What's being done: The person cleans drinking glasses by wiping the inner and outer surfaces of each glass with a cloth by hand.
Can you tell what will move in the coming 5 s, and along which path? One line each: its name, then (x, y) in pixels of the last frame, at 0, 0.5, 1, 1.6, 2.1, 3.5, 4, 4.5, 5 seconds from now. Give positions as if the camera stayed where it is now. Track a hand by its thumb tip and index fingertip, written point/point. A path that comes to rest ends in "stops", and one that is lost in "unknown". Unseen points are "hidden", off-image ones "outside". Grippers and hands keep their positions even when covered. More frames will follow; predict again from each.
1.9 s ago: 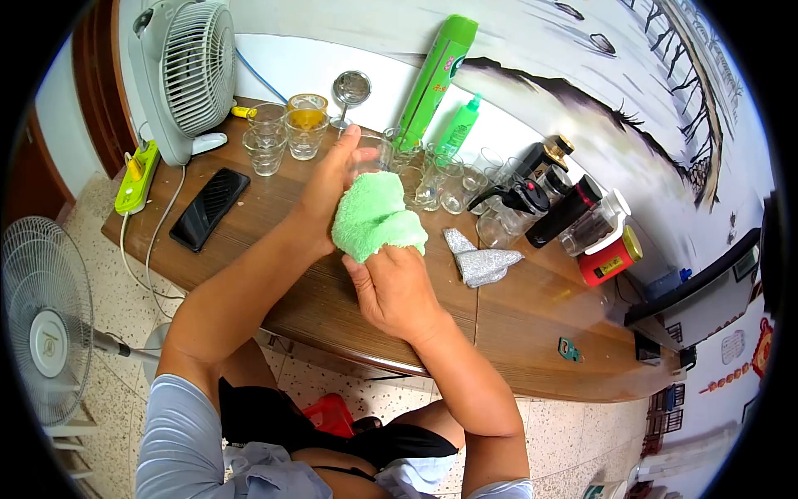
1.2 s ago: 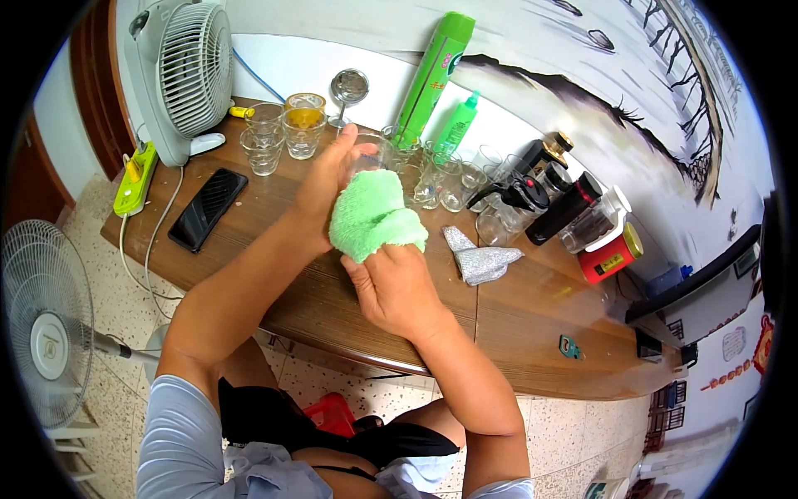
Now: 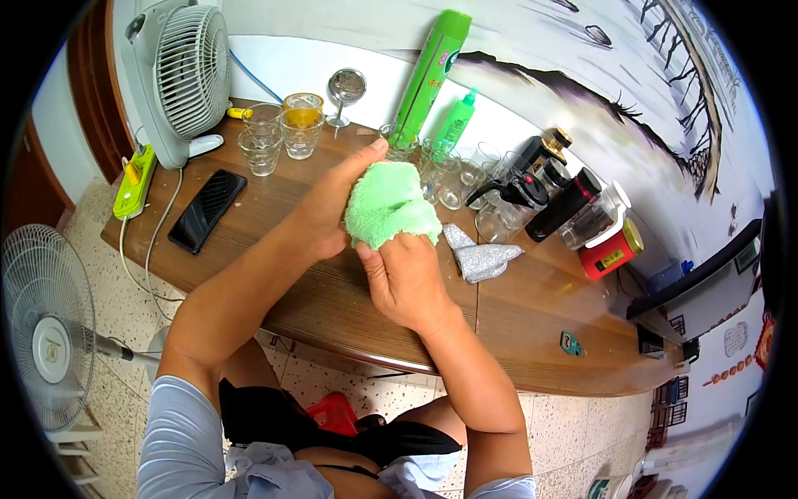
green cleaning cloth: (389, 206) (405, 200) (390, 206) (371, 218) (417, 197) (413, 197) (374, 211) (412, 198) (407, 197)
clear drinking glass: (364, 203) (363, 207) (364, 189) (365, 170) (371, 211) (369, 210) (363, 162) (367, 182) (364, 170)
left hand: (381, 142)/(406, 167) (381, 143)/(407, 163) (377, 145)/(403, 166) (358, 134)/(383, 159) (386, 144)/(417, 164) (391, 147)/(423, 168) (352, 130)/(383, 155) (371, 131)/(397, 150) (380, 140)/(408, 161)
right hand: (358, 248)/(369, 247) (377, 239)/(388, 242) (359, 250)/(370, 250) (342, 265)/(354, 259) (385, 234)/(396, 244) (382, 233)/(397, 248) (347, 267)/(353, 256) (381, 242)/(386, 236) (375, 250)/(383, 246)

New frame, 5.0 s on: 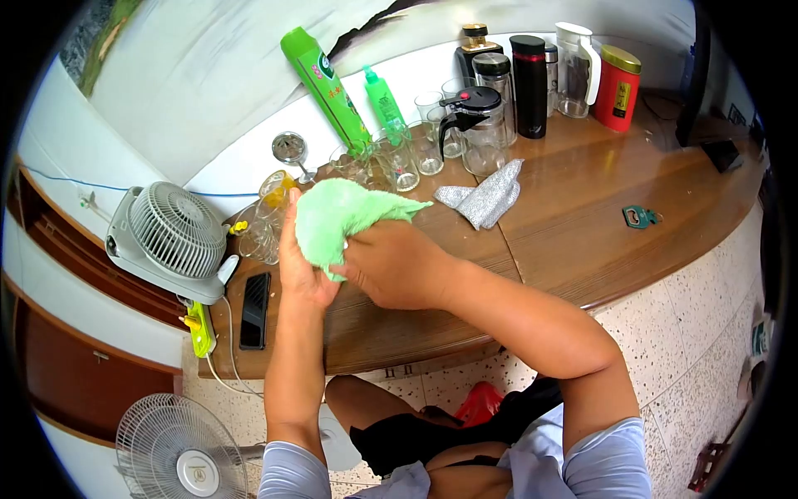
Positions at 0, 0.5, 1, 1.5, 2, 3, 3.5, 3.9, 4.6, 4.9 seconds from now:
green cleaning cloth: (340, 216) (327, 244) (351, 207) (344, 213) (331, 238) (342, 220) (338, 232) (344, 212) (336, 229) (359, 201)
clear drinking glass: (307, 217) (303, 210) (311, 228) (306, 218) (301, 209) (299, 211) (298, 211) (314, 231) (313, 207) (338, 245)
left hand: (288, 194)/(330, 184) (268, 197)/(316, 187) (279, 195)/(325, 184) (289, 192)/(334, 184) (271, 194)/(320, 188) (291, 193)/(335, 189) (270, 196)/(312, 189) (290, 193)/(334, 183) (285, 197)/(332, 189) (300, 194)/(342, 184)
right hand: (345, 274)/(353, 265) (340, 303)/(339, 288) (348, 260)/(358, 251) (346, 268)/(353, 259) (339, 296)/(343, 281) (347, 277)/(353, 266) (344, 286)/(349, 273) (344, 265)/(356, 257) (341, 282)/(347, 273) (350, 243)/(359, 239)

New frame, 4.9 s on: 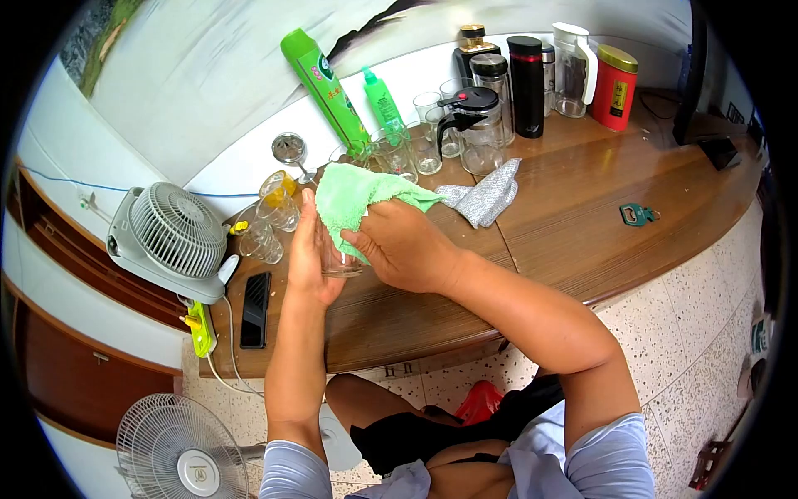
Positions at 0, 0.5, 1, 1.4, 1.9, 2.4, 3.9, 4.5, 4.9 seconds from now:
green cleaning cloth: (359, 200) (330, 235) (345, 217) (342, 216) (332, 234) (348, 210) (336, 226) (339, 221) (333, 238)
clear drinking glass: (338, 243) (299, 210) (305, 221) (306, 216) (308, 210) (320, 242) (326, 236) (326, 232) (308, 215)
left hand: (300, 193)/(342, 183) (271, 194)/(317, 189) (282, 192)/(326, 184) (294, 191)/(339, 186) (278, 192)/(325, 192) (287, 188)/(337, 179) (290, 193)/(340, 187) (290, 195)/(328, 185) (274, 198)/(309, 187)
right hand: (350, 241)/(359, 237) (341, 291)/(345, 279) (346, 272)/(349, 261) (343, 267)/(355, 260) (341, 285)/(347, 276) (350, 254)/(355, 248) (341, 263)/(336, 253) (339, 253)/(337, 245) (336, 278)/(335, 269)

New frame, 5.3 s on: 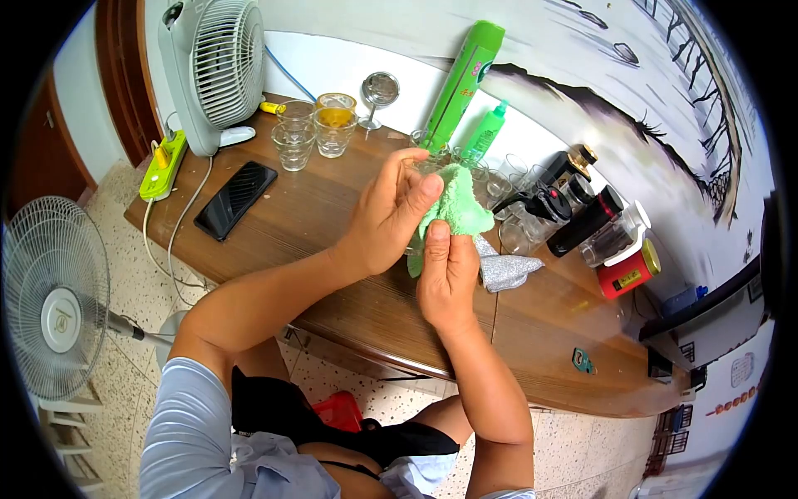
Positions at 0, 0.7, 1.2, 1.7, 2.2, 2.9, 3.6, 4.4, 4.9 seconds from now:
green cleaning cloth: (456, 208) (466, 212) (432, 219) (455, 214) (417, 260) (448, 217) (444, 226) (442, 234) (433, 246)
clear drinking glass: (424, 210) (426, 213) (408, 180) (429, 221) (456, 242) (443, 236) (444, 236) (451, 235) (449, 246)
left hand: (436, 181)/(424, 158) (442, 186)/(434, 169) (400, 145)/(399, 145) (441, 190)/(427, 184) (446, 217)/(450, 212) (451, 214)/(425, 222) (445, 214)/(436, 212) (450, 209)/(453, 202) (448, 223)/(442, 221)
right hand: (433, 226)/(424, 220) (437, 224)/(433, 206) (410, 232)/(406, 239) (466, 215)/(442, 194) (490, 201)/(444, 188) (465, 212)/(451, 220) (458, 211)/(465, 182) (486, 206)/(460, 191) (499, 201)/(441, 190)

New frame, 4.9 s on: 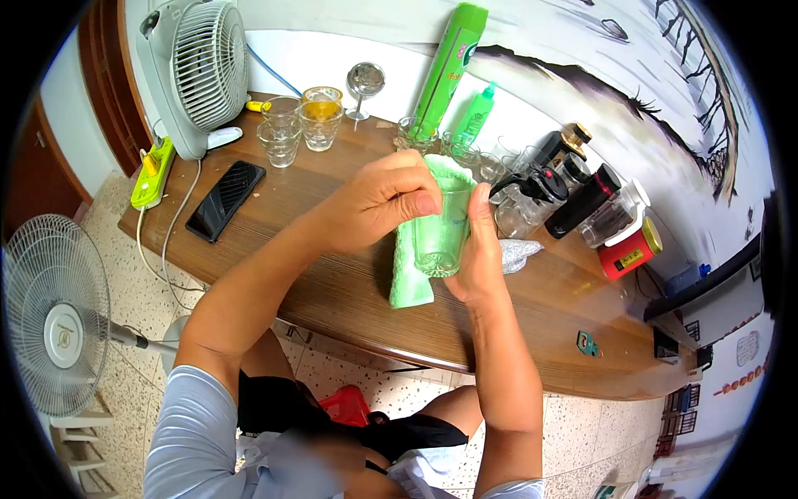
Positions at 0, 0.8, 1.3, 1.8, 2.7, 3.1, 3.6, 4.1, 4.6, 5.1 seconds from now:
green cleaning cloth: (424, 233) (422, 238) (425, 233) (431, 218) (426, 242) (437, 242) (425, 243) (428, 234) (452, 267) (425, 261)
clear drinking glass: (440, 232) (428, 219) (427, 220) (416, 208) (428, 214) (437, 216) (454, 209) (483, 213) (490, 218) (465, 217)
left hand: (437, 208)/(431, 207) (441, 191)/(440, 171) (442, 197)/(409, 205) (427, 177)/(402, 195) (440, 205)/(416, 199) (451, 232)/(455, 156) (437, 194)/(434, 186) (421, 169)/(444, 181) (456, 239)/(457, 189) (434, 181)/(461, 204)
right hand: (489, 183)/(429, 175) (453, 192)/(430, 179) (405, 241)/(430, 197) (398, 231)/(435, 212) (400, 226)/(421, 204) (411, 252)/(419, 215) (429, 218)/(475, 176) (474, 192)/(511, 179) (488, 187)/(497, 202) (480, 201)/(481, 218)

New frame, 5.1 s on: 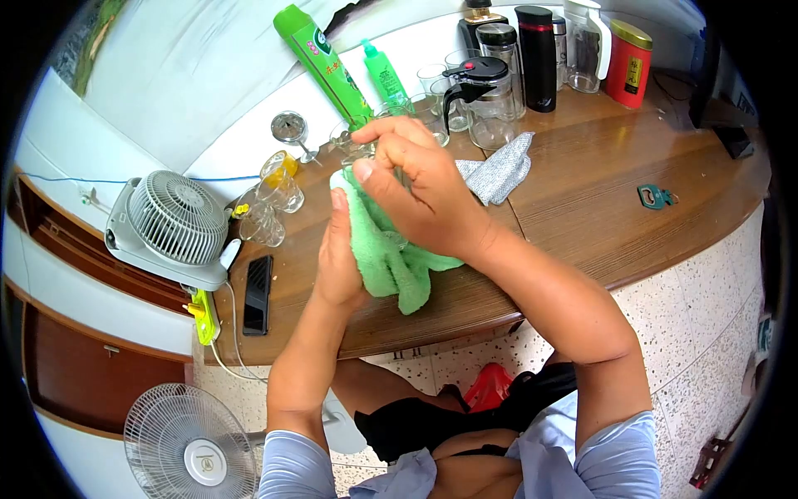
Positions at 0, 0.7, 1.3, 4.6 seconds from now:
green cleaning cloth: (387, 249) (382, 263) (376, 273) (395, 275)
left hand: (327, 188)/(388, 173) (330, 180)/(384, 167) (339, 187)/(380, 180) (358, 182)/(384, 177)
right hand: (361, 173)/(387, 180) (355, 185)/(365, 191) (345, 207)/(362, 208) (349, 208)/(367, 202)

